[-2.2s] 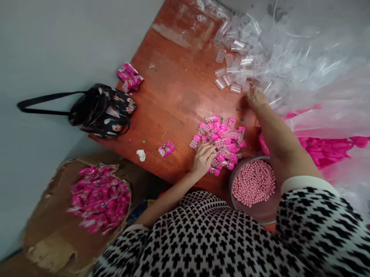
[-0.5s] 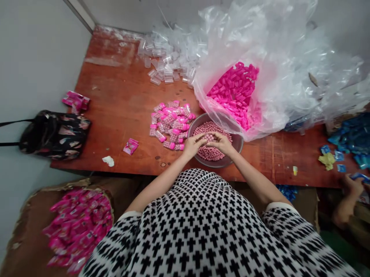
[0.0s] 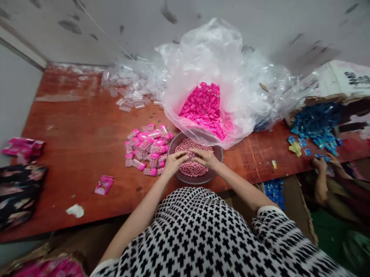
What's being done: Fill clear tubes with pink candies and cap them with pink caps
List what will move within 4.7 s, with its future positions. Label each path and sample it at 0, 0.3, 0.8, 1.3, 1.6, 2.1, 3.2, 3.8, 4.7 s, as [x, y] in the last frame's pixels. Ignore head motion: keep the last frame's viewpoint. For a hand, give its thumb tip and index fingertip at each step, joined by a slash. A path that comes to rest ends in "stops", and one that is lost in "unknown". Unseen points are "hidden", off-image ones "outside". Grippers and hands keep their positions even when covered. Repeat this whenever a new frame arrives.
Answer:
clear plastic tube: [190, 155] [192, 153] [185, 149] [189, 147] [195, 139] [190, 149] [189, 153] [166, 150] hidden
pink cap: hidden hidden hidden [222, 129] [206, 138] [199, 142] [196, 153] [171, 145] hidden
left hand: [191, 156]/[189, 152] [192, 153]/[192, 150] [188, 150]/[188, 146] [193, 148]/[193, 145] [195, 143]/[196, 136] [192, 151]/[194, 148] [191, 155]/[193, 150] [167, 148]/[170, 144] [143, 136]/[138, 129]
right hand: [192, 160]/[188, 151] [195, 157]/[191, 149] [206, 142]/[205, 137] [220, 129]/[218, 125] [209, 140]/[208, 134] [199, 147]/[194, 139] [198, 151]/[193, 149] [170, 142]/[166, 148] [149, 118]/[150, 117]

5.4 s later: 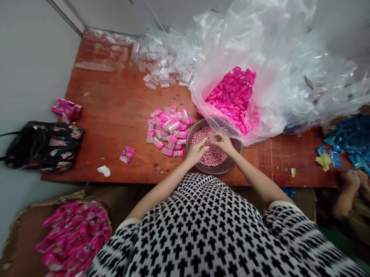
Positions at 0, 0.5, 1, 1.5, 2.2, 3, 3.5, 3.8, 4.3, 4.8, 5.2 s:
clear plastic tube: [212, 137] [204, 144] [214, 140] [204, 144] [210, 146] [201, 140] [208, 135] [216, 137] [213, 143] [211, 143] [208, 145]
pink cap: hidden hidden hidden hidden hidden hidden [245, 116] [232, 132] [221, 144] [223, 140] [213, 143]
left hand: [207, 147]/[207, 138] [201, 141]/[200, 137] [191, 124]/[189, 120] [196, 140]/[195, 131] [209, 148]/[210, 143] [205, 138]/[203, 136] [211, 135]/[210, 132] [220, 139]/[219, 133] [214, 146]/[214, 140] [211, 147]/[211, 141] [210, 147]/[212, 141]
right hand: [210, 142]/[212, 136] [205, 148]/[201, 139] [215, 142]/[212, 140] [201, 150]/[201, 140] [212, 152]/[210, 147] [242, 117]/[242, 116] [249, 113]/[246, 113] [243, 123]/[242, 119] [225, 145]/[224, 142] [223, 144]/[221, 135] [215, 148]/[210, 141]

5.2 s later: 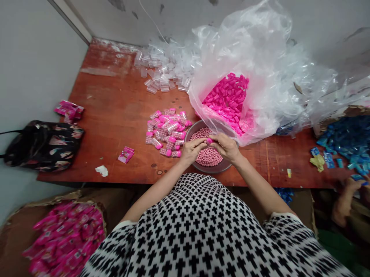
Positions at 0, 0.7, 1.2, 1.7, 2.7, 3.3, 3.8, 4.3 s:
clear plastic tube: [204, 142] [200, 137] [199, 141] [198, 156] hidden hidden hidden hidden
pink cap: [209, 141] [207, 136] [205, 139] [203, 155] hidden hidden hidden hidden
candy-filled tube with pink cap: hidden hidden hidden hidden [176, 128] [182, 131] [186, 135] [187, 135]
left hand: [206, 144]/[208, 140] [203, 140]/[204, 135] [201, 143]/[202, 138] [201, 156]/[204, 153] [172, 132]/[172, 128] [184, 136]/[186, 130] [191, 138]/[192, 142] [190, 138]/[192, 136]
right hand: [211, 145]/[206, 138] [221, 145]/[217, 136] [218, 144]/[216, 140] [203, 154]/[202, 153] [181, 129]/[180, 127] [188, 127]/[186, 127] [187, 145]/[186, 126] [185, 147]/[187, 128]

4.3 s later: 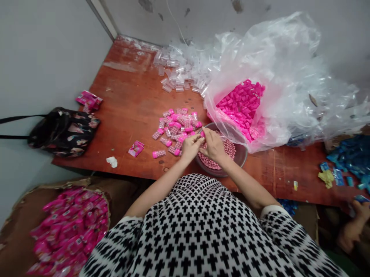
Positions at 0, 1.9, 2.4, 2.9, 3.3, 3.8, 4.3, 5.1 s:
clear plastic tube: hidden [217, 146] [208, 151] [219, 145] [218, 146] [218, 146] [211, 139] [215, 129]
left hand: [203, 139]/[206, 137] [211, 147]/[210, 143] [200, 144]/[201, 140] [218, 148]/[218, 143] [218, 149]/[217, 145] [219, 148]/[218, 144] [214, 140]/[212, 138] [218, 129]/[215, 128]
right hand: [197, 147]/[201, 129] [221, 147]/[218, 144] [207, 156]/[204, 150] [218, 152]/[217, 140] [220, 151]/[218, 145] [219, 150]/[220, 148] [226, 142]/[225, 138] [243, 115]/[243, 109]

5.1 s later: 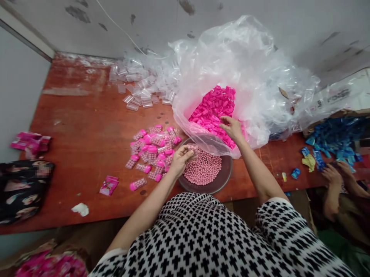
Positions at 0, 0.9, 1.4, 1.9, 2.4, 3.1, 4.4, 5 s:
clear plastic tube: [191, 152] [195, 165] [196, 171] [198, 166] [198, 171] [180, 169] hidden hidden
pink cap: [223, 122] [209, 158] [202, 170] [203, 164] [203, 169] [185, 165] hidden hidden
clear plastic tube: hidden hidden hidden hidden hidden hidden [146, 101] [159, 138]
left hand: [194, 152]/[192, 149] [198, 170]/[198, 162] [199, 173]/[201, 166] [199, 169]/[199, 160] [198, 173]/[199, 166] [181, 167]/[184, 161] [162, 157]/[157, 145] [164, 157]/[158, 145]
right hand: [221, 124]/[219, 118] [208, 164]/[205, 153] [204, 173]/[198, 169] [209, 169]/[204, 158] [209, 169]/[204, 163] [185, 162]/[181, 163] [150, 101]/[152, 103] [162, 143]/[159, 140]

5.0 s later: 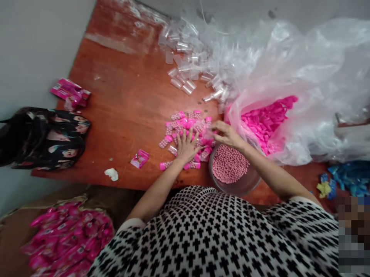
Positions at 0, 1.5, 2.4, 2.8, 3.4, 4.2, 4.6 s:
clear plastic tube: [210, 129] [201, 185] [229, 172] [245, 171] [236, 165] [246, 159] [245, 166]
pink cap: hidden hidden hidden hidden hidden [263, 143] [247, 168]
left hand: [201, 147]/[198, 134] [198, 188]/[196, 190] [227, 177]/[227, 167] [243, 174]/[241, 167] [242, 169]/[236, 160] [251, 159]/[247, 154] [253, 167]/[248, 162]
right hand: [213, 136]/[208, 131] [204, 198]/[201, 185] [232, 179]/[228, 167] [248, 179]/[245, 168] [262, 155]/[257, 152] [262, 143]/[262, 137] [247, 172]/[246, 160]

